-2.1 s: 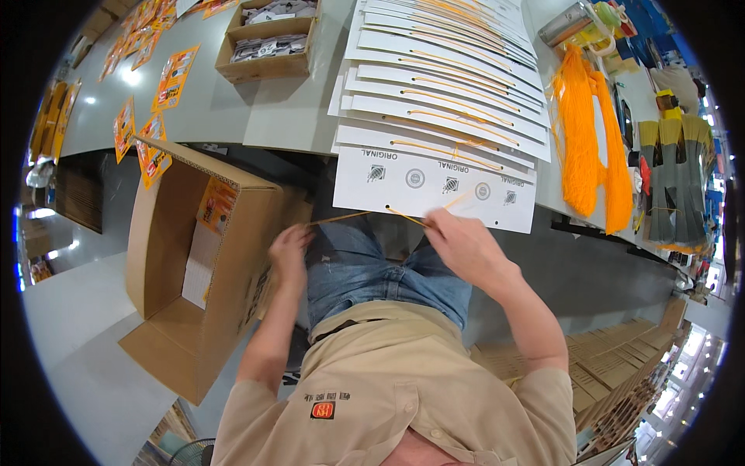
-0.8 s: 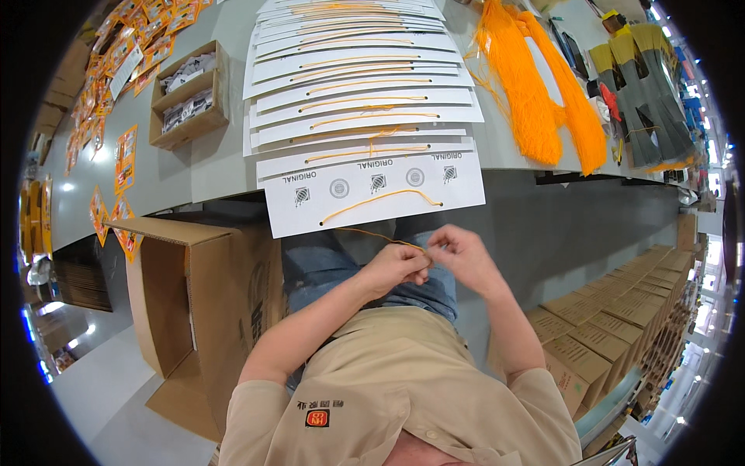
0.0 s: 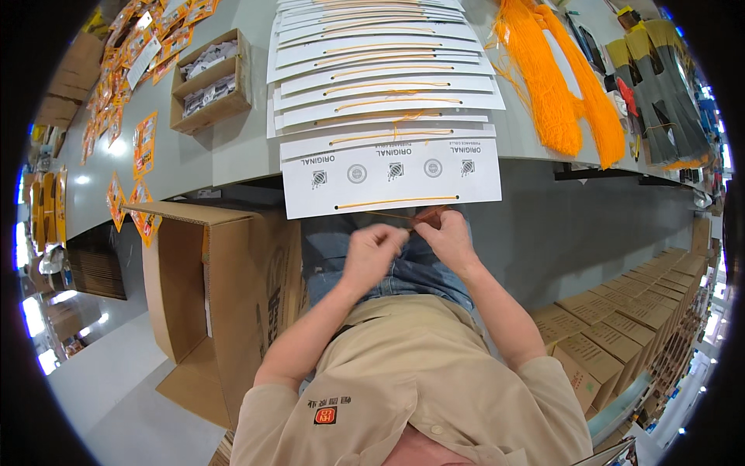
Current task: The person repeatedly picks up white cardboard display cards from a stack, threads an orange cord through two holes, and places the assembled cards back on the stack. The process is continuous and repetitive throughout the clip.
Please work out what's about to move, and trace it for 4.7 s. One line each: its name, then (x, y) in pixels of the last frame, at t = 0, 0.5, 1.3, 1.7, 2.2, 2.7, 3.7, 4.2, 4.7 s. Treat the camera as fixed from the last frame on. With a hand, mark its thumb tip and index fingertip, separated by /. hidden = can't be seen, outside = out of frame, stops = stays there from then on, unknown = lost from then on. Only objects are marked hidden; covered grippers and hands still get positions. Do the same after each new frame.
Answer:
white printed display card: (390, 175) (390, 175) (389, 106) (380, 108) stops
white printed display card: hidden hidden (433, 132) (405, 136) (398, 160) (387, 160) stops
orange cord: (396, 202) (392, 209) (409, 104) (387, 107) stops
orange cord: hidden hidden hidden (474, 50) (498, 122) (426, 151) (419, 154) (419, 160) (366, 207)
left hand: (401, 234)/(400, 242) (396, 225)/(399, 225) (357, 122)/(364, 107) (364, 172)/(357, 133) (379, 194)/(376, 184) (391, 239)/(394, 229) (320, 265)/(323, 259) (341, 220)/(346, 204) (285, 282)/(291, 279)
right hand: (412, 227)/(412, 224) (406, 232)/(408, 226) (506, 172)/(508, 174) (481, 68)/(479, 65) (514, 172)/(517, 172) (356, 198)/(354, 188) (385, 208)/(384, 197) (362, 202)/(364, 194) (422, 235)/(421, 226)

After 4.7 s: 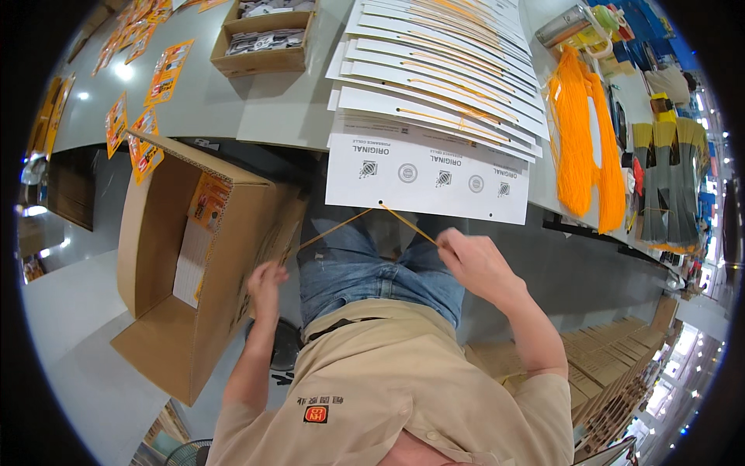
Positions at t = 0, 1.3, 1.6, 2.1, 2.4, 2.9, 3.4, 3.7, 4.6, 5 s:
white printed display card: (431, 171) (414, 174) (405, 173) (423, 172) (423, 172) (423, 172) (442, 162) (444, 169) stops
orange cord: (387, 209) (382, 236) (393, 204) (395, 220) (421, 216) (417, 230) (442, 218) (422, 203) (440, 177) (442, 177)
left hand: (276, 261)/(281, 259) (338, 236)/(339, 249) (346, 238)/(349, 249) (353, 239)/(361, 245) (416, 221)/(421, 230) (379, 194)/(386, 209) (423, 185)/(427, 198) (317, 214)/(324, 218) (465, 215)/(469, 221) (484, 212)/(492, 218)
right hand: (440, 252)/(441, 243) (439, 221)/(426, 199) (412, 218)/(408, 183) (457, 253)/(456, 246) (471, 257)/(470, 251) (460, 273)/(456, 269) (466, 274)/(465, 270) (484, 249)/(485, 247) (505, 173)/(503, 170) (498, 195)/(500, 185)

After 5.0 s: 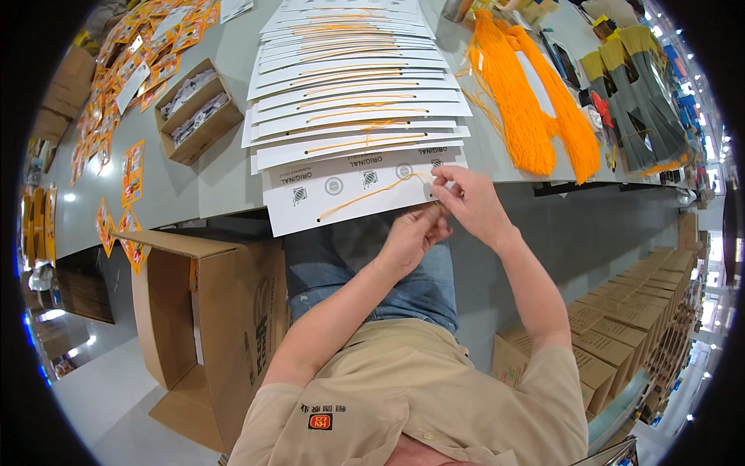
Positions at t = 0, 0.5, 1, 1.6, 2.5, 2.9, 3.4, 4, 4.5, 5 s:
white printed display card: (365, 186) (365, 186) (365, 186) (375, 190) (359, 130) stops
orange cord: (372, 195) (374, 213) (378, 217) (386, 215) (364, 129) stops
orange cord: hidden hidden hidden hidden (450, 91) (456, 100) (463, 105) (455, 143) (388, 176) (389, 176)
left hand: (437, 210)/(448, 213) (398, 256)/(400, 266) (377, 235)/(379, 242) (348, 224)/(351, 209) (353, 214)/(347, 166) (353, 203)/(352, 164) (355, 195)/(355, 172) (399, 274)/(394, 259) (319, 244)/(322, 231) (308, 249)/(313, 244)
right hand: (441, 189)/(442, 179) (387, 238)/(392, 237) (385, 243)/(386, 234) (406, 252)/(412, 250) (458, 116)/(463, 119) (467, 128)/(463, 121) (461, 139)/(465, 136) (461, 155)/(461, 151) (338, 218)/(334, 210) (335, 223)/(334, 214)

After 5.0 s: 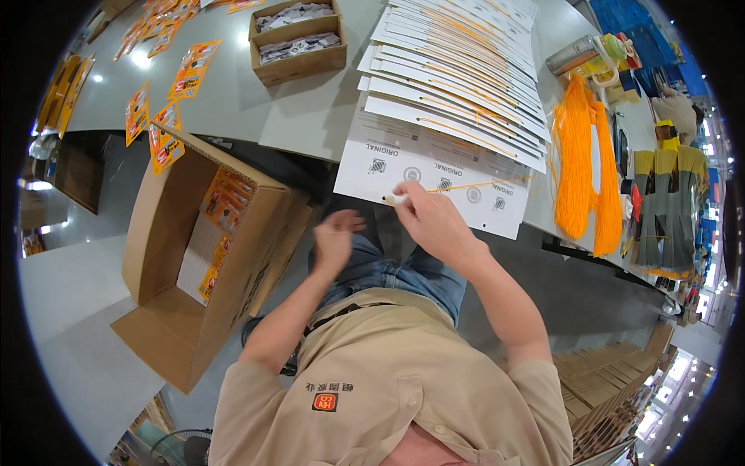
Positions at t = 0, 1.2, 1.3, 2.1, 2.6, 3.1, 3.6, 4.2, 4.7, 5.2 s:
white printed display card: (435, 175) (433, 174) (435, 180) (435, 180) (435, 180) (435, 180) (435, 180) (435, 180) (435, 180) (444, 140)
orange cord: (468, 186) (468, 192) (470, 193) (434, 203) (432, 198) (422, 215) (422, 214) (422, 213) (421, 219) (447, 159)
left hand: (347, 217)/(353, 214) (375, 202)/(384, 190) (389, 207)/(397, 203) (461, 243)/(462, 250) (464, 224)/(471, 225) (424, 249)/(424, 257) (416, 252)/(418, 260) (414, 228)/(413, 229) (412, 218)/(414, 216) (436, 150)/(444, 141)
right hand: (402, 206)/(403, 197) (397, 199)/(397, 195) (395, 195)/(397, 191) (498, 207)/(498, 204) (507, 200)/(508, 195) (439, 264)/(441, 262) (426, 260)/(426, 258) (419, 251)/(417, 248) (423, 252)/(429, 253) (533, 208)/(537, 215)

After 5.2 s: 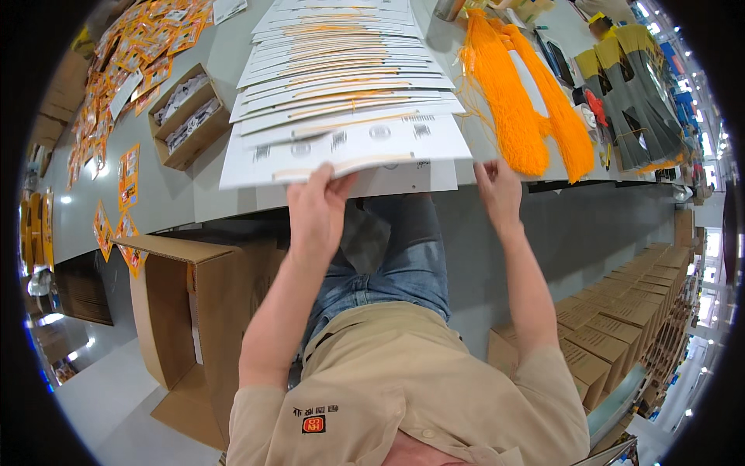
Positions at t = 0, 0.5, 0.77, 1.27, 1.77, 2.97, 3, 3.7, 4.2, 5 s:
white printed display card: (343, 144) (338, 127) stops
white printed display card: (384, 179) (358, 174) (357, 200) (350, 199) (360, 195) (363, 198) (363, 198) (363, 198) (363, 198) (348, 150)
orange cord: (343, 164) (336, 144) stops
orange cord: hidden (467, 133) (472, 125) (392, 194) (401, 190) (369, 213) (369, 213) (368, 228) (373, 232) (338, 152)
left hand: (327, 162)/(334, 149) (343, 196)/(337, 178) (361, 239)/(358, 231) (333, 254)/(339, 242) (329, 241)/(336, 235) (417, 225)/(428, 229) (420, 226)/(431, 230) (372, 247)/(375, 256) (376, 248)/(378, 252) (319, 152)/(323, 136)
right hand: (476, 164)/(486, 169) (472, 156)/(476, 158) (483, 155)/(483, 157) (328, 225)/(326, 218) (326, 235)/(325, 225) (433, 207)/(434, 199) (433, 213)/(433, 203) (388, 257)/(390, 254) (386, 256)/(387, 251) (443, 409)/(441, 409)

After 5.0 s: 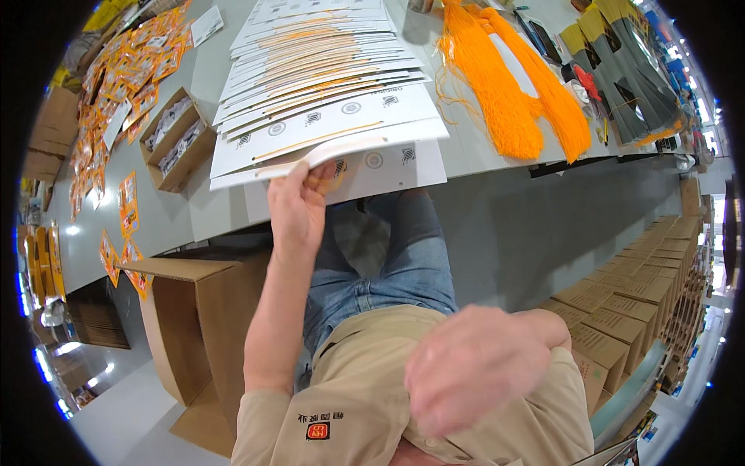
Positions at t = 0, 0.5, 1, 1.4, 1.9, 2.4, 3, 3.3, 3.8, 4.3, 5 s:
white printed display card: (361, 175) (353, 181) (354, 177) (350, 198) stops
orange cord: hidden hidden (445, 98) (449, 125) (386, 175) (368, 189) (383, 182) (347, 239) (368, 221) (369, 227) (364, 227)
left hand: (302, 160)/(305, 144) (334, 209)/(324, 177) (332, 208)/(326, 180) (340, 242)/(337, 233) (385, 280)/(381, 268) (315, 255)/(321, 241) (318, 254)/(326, 248) (285, 290)/(297, 293) (416, 235)/(425, 241) (432, 246)/(439, 254) (399, 264)/(405, 268)
right hand: (434, 413)/(430, 414) (481, 123)/(471, 136) (445, 125)/(446, 122) (458, 166)/(459, 164) (343, 228)/(337, 217) (313, 238)/(311, 233) (324, 237)/(321, 229) (406, 237)/(404, 227) (428, 187)/(425, 181) (446, 201)/(451, 204) (382, 256)/(383, 251)

